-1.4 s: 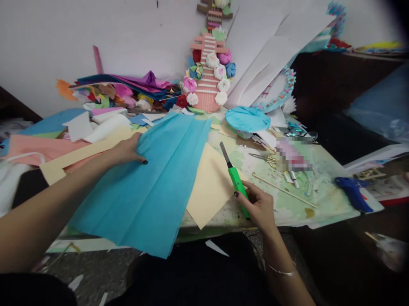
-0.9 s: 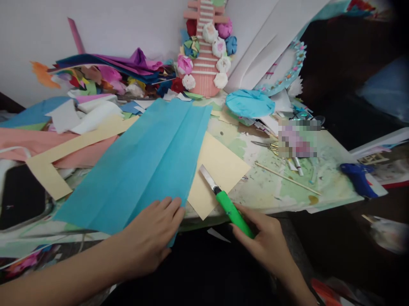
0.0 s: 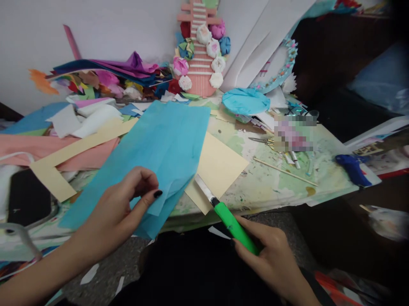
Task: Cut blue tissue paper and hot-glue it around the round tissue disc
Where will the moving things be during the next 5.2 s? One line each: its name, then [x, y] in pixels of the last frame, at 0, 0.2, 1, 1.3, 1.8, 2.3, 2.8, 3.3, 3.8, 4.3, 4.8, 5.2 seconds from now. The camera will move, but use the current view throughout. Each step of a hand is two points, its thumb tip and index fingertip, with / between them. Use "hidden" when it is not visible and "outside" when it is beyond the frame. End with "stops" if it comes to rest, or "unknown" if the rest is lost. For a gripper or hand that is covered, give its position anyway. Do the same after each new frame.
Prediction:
green utility knife: [225, 214] [226, 212] [205, 189] [201, 187] [200, 186] [196, 184] [199, 186] [199, 185] [200, 181] [204, 182] [203, 179] [207, 179]
left hand: [158, 190]/[156, 187] [154, 185]/[151, 181] [172, 180]/[163, 185] [196, 145]/[201, 143] [190, 152]/[198, 142] [179, 147]/[185, 137] [171, 146]/[168, 148] [194, 155]/[201, 146] [194, 156]/[202, 146] [193, 155]/[200, 144] stops
right hand: [238, 238]/[229, 218] [238, 237]/[228, 218] [205, 202]/[211, 192] [201, 201]/[206, 190] [198, 197]/[205, 187] [192, 195]/[201, 182] [196, 196]/[203, 185] [196, 195]/[203, 183] [197, 189]/[204, 179] [202, 192]/[208, 183] [200, 189]/[207, 180] [205, 189]/[211, 180]

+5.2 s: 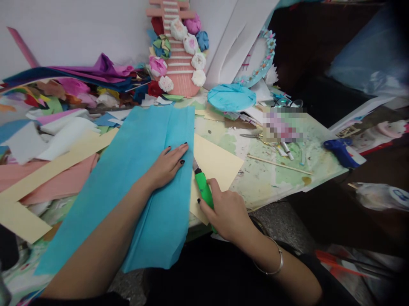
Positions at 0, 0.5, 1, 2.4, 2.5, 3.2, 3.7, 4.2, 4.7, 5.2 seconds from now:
green utility knife: [203, 186] [197, 177] [199, 176] [203, 176] [202, 176] [197, 164] [201, 167] [197, 161] [199, 156] [197, 151]
left hand: [183, 160]/[189, 147] [183, 160]/[188, 147] [183, 159]/[188, 147] [184, 158]/[186, 147] [183, 158]/[186, 147] [182, 158]/[185, 147] [180, 152]/[185, 147] [191, 135]/[194, 128] [190, 132]/[194, 129] [189, 131]/[193, 127]
right hand: [202, 198]/[207, 186] [195, 188]/[203, 179] [197, 187]/[204, 178] [201, 186]/[208, 177] [200, 186]/[207, 177] [196, 173]/[203, 165] [200, 177]/[206, 168] [196, 169]/[202, 162] [200, 168]/[205, 160] [197, 160]/[202, 153]

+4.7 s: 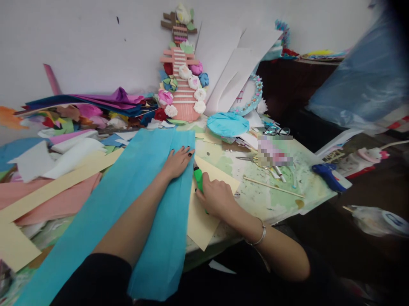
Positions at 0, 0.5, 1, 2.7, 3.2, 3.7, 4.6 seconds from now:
large blue tissue paper sheet: [137, 197] [137, 197] [137, 197] [133, 192] hidden hidden [166, 203]
green utility knife: [199, 178] [196, 173] [199, 174] [253, 192] [282, 198] [287, 204] [291, 216]
left hand: [191, 154]/[194, 150] [190, 153]/[194, 149] [191, 153]/[194, 148] [139, 146]/[127, 147] unknown
right hand: [199, 189]/[203, 181] [196, 181]/[201, 174] [200, 183]/[203, 175] [261, 199]/[246, 186] [284, 212]/[272, 197] [287, 217]/[279, 199] [307, 229]/[302, 218]

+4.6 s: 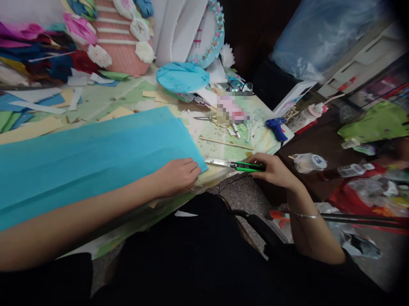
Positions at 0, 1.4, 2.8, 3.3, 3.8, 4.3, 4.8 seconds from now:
green utility knife: [239, 166] [233, 153] [227, 149] [225, 158] [229, 161] [230, 165] [230, 167]
left hand: [198, 176]/[191, 178] [182, 140]/[178, 141] [175, 133]/[173, 135] [188, 142]/[186, 139] [208, 174]/[213, 159] [209, 180]/[215, 163] [208, 166]/[219, 156]
right hand: [250, 173]/[247, 166] [244, 160]/[243, 154] [237, 152]/[230, 147] [233, 159]/[227, 155] [238, 161]/[230, 158] [238, 165]/[228, 161] [237, 167]/[226, 164]

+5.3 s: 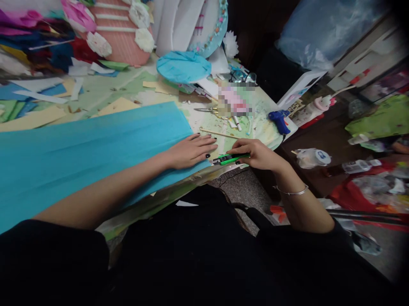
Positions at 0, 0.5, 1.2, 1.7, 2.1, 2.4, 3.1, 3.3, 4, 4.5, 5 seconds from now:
large blue tissue paper sheet: [97, 159] [95, 162] [95, 163] [87, 167] [82, 169] [81, 169] [76, 170] [78, 172] stops
green utility knife: [229, 159] [230, 161] [222, 163] [221, 164] [223, 166] [213, 167] [219, 167] [216, 167] [203, 170] [199, 173] [197, 174]
left hand: [208, 156]/[218, 147] [207, 155]/[219, 148] [209, 157]/[219, 148] [209, 158]/[219, 148] [210, 158]/[219, 148] [209, 158]/[218, 147] [205, 151]/[214, 148] [191, 143]/[198, 141] unknown
right hand: [236, 161]/[225, 156] [235, 162]/[225, 157] [229, 162]/[217, 159] [228, 164]/[216, 160] [231, 165]/[218, 161] [222, 168]/[209, 163] [227, 168]/[214, 163] [225, 168]/[213, 163] [211, 170]/[200, 167] [209, 172]/[198, 169] [207, 172]/[194, 170]

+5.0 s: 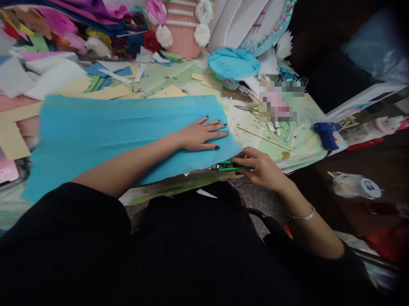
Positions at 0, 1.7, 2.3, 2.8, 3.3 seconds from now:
large blue tissue paper sheet: [137, 142] [150, 139] [143, 144] [137, 147] [132, 148]
green utility knife: [229, 167] [322, 154] [327, 127] [325, 118] hidden
left hand: [219, 148]/[228, 135] [218, 143]/[228, 131] [157, 89]/[154, 88] [150, 105]/[149, 99] [157, 149]/[156, 152]
right hand: [239, 168]/[227, 162] [323, 161]/[310, 155] [325, 124]/[321, 126] [323, 111]/[319, 121] unknown

